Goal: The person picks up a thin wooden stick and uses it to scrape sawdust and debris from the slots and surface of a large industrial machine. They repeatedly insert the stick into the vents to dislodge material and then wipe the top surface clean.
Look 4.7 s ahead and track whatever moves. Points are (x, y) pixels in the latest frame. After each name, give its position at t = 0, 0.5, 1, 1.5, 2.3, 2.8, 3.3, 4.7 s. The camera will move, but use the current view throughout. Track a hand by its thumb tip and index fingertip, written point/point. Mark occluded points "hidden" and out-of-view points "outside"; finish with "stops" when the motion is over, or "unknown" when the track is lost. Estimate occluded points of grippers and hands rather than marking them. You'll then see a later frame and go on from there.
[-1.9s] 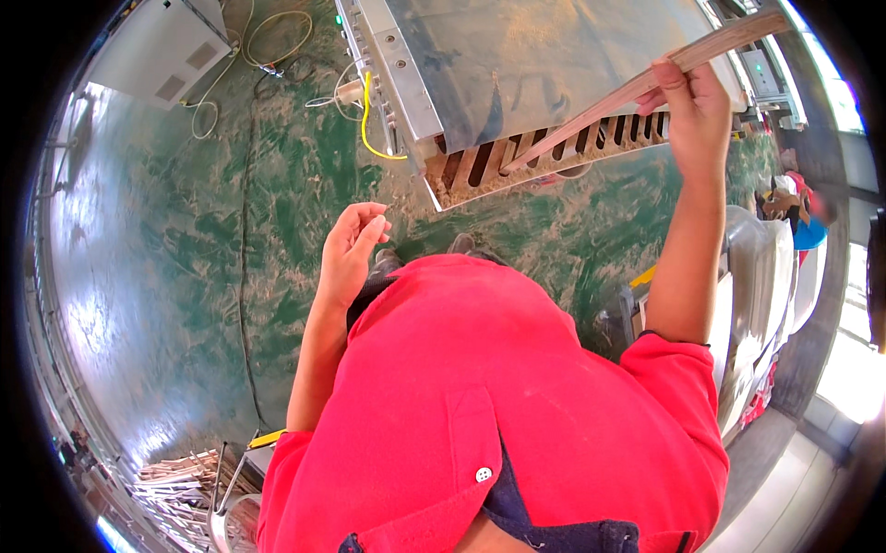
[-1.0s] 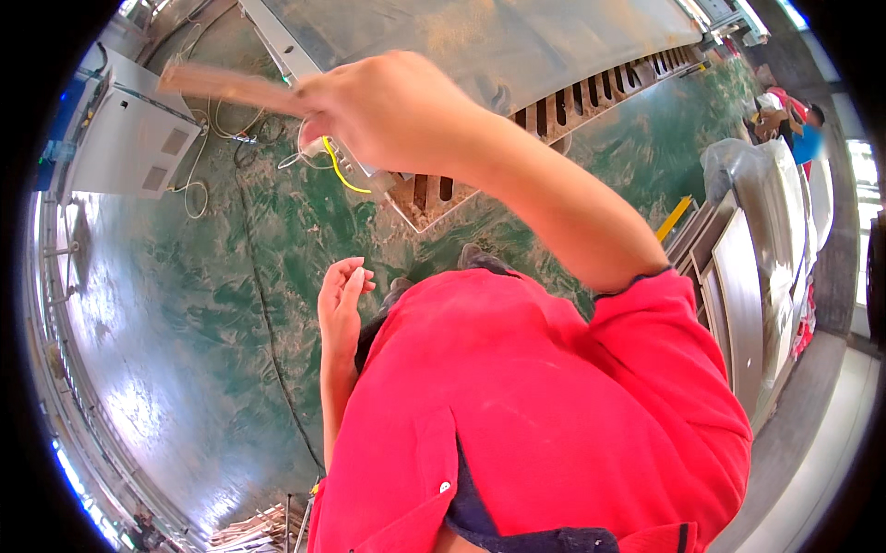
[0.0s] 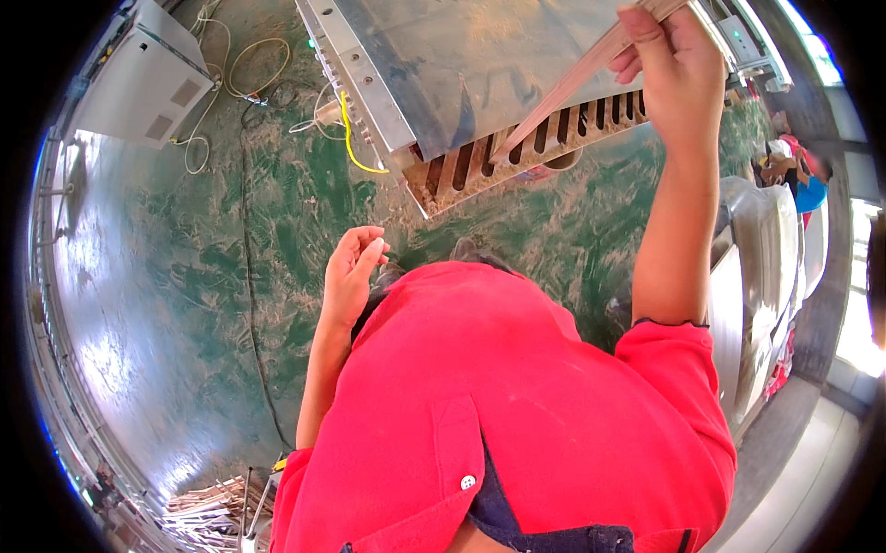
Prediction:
thin wooden stick: (598, 57) (511, 65) (459, 53) (449, 68) (683, 121) (685, 128) (677, 133) (421, 113)
left hand: (377, 241)/(383, 232) (382, 241)/(387, 233) (381, 247)/(387, 238) (370, 252)/(375, 242) (390, 237)/(395, 228) (393, 237)/(398, 228) (398, 233)/(403, 225) (390, 246)/(397, 238)
right hand: (621, 4)/(622, 24) (501, 26)/(506, 29) (446, 18)/(447, 20) (423, 31)/(426, 26) (739, 108)/(724, 103) (743, 117)/(727, 110) (721, 130)/(707, 126) (439, 132)/(430, 122)

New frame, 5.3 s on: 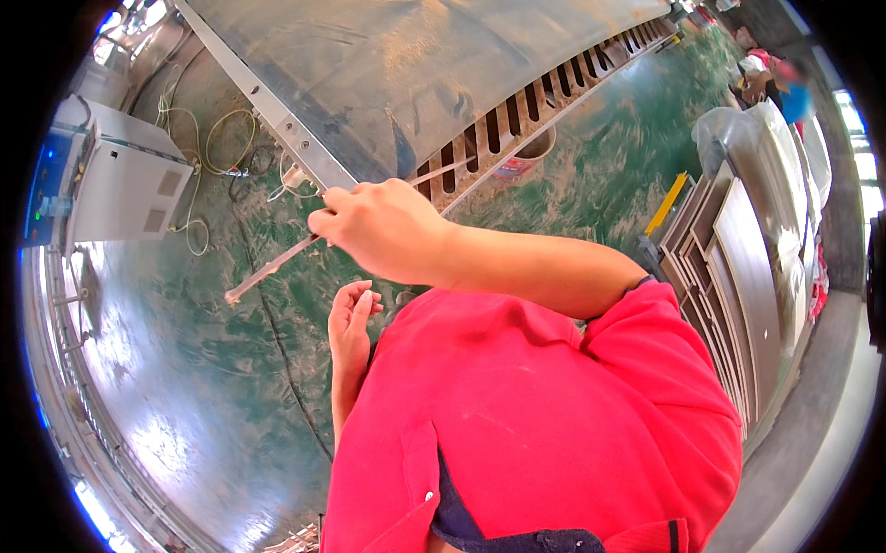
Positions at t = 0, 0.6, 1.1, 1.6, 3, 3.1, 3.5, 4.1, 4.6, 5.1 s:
thin wooden stick: (332, 228) (379, 165) (333, 199) (363, 172) (602, 42) (614, 49) (602, 32) (481, 63) (438, 158) (436, 163)
left hand: (366, 295)/(370, 285) (372, 292)/(376, 282) (370, 288)/(376, 280) (369, 289)/(375, 280) (383, 282)/(389, 273) stops
right hand: (350, 231)/(342, 223) (399, 177)/(383, 174) (375, 195)/(355, 190) (388, 176)/(374, 173) (623, 17)/(615, 17) (640, 21)/(630, 18) (622, 10)/(613, 7) (484, 63)/(473, 60) (458, 156)/(454, 159) (459, 163)/(453, 161)

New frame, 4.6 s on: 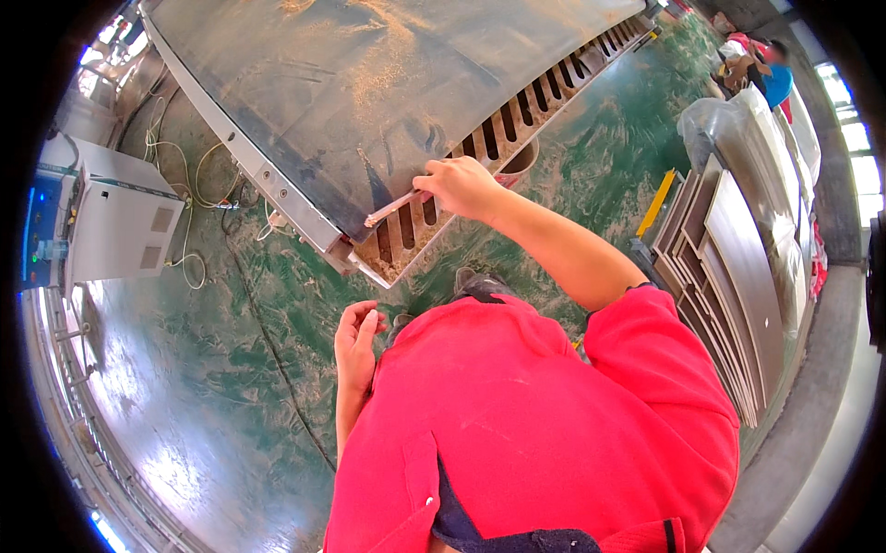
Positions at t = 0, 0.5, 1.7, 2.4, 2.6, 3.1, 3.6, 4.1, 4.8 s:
thin wooden stick: (415, 194) (413, 200) (363, 207) (406, 205) (416, 196) (407, 211) (429, 195) (544, 84) (503, 71)
left hand: (371, 313)/(376, 304) (374, 318)/(380, 309) (383, 326)/(388, 317) stops
right hand: (435, 190)/(431, 193) (436, 198)/(430, 196) (393, 205)/(386, 200) (424, 207)/(424, 201) (434, 201)/(430, 196) (433, 207)/(426, 202) (447, 194)/(440, 191) (529, 100)/(515, 98) (507, 81)/(491, 78)

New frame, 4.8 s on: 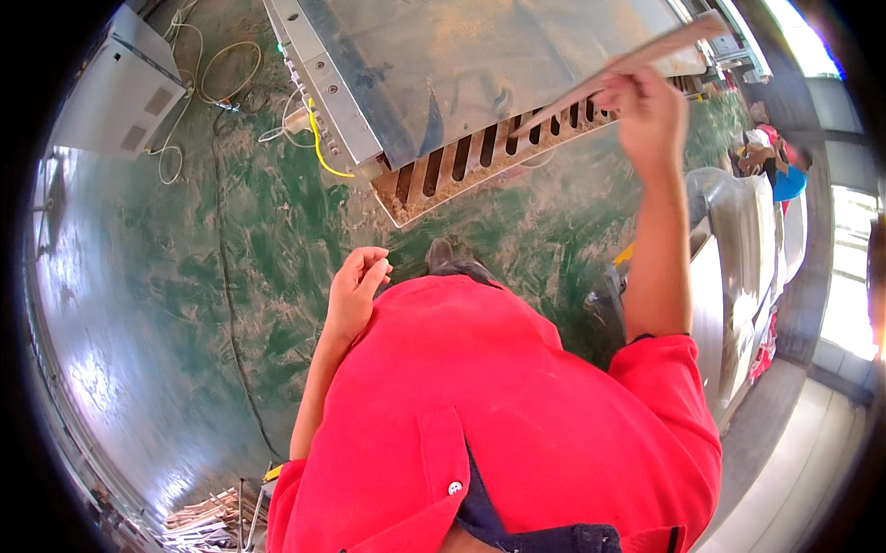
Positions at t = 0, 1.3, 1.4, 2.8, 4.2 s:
thin wooden stick: (613, 72) (678, 104) (682, 103) (625, 117) (619, 73)
left hand: (381, 263)/(387, 255) (392, 254)/(396, 245) (392, 254)/(396, 245) (410, 248)/(412, 240) (427, 258)/(429, 250)
right hand: (613, 81)/(600, 72) (728, 92)/(714, 89) (731, 91)/(718, 88) (684, 105)/(675, 102) (627, 68)/(619, 63)

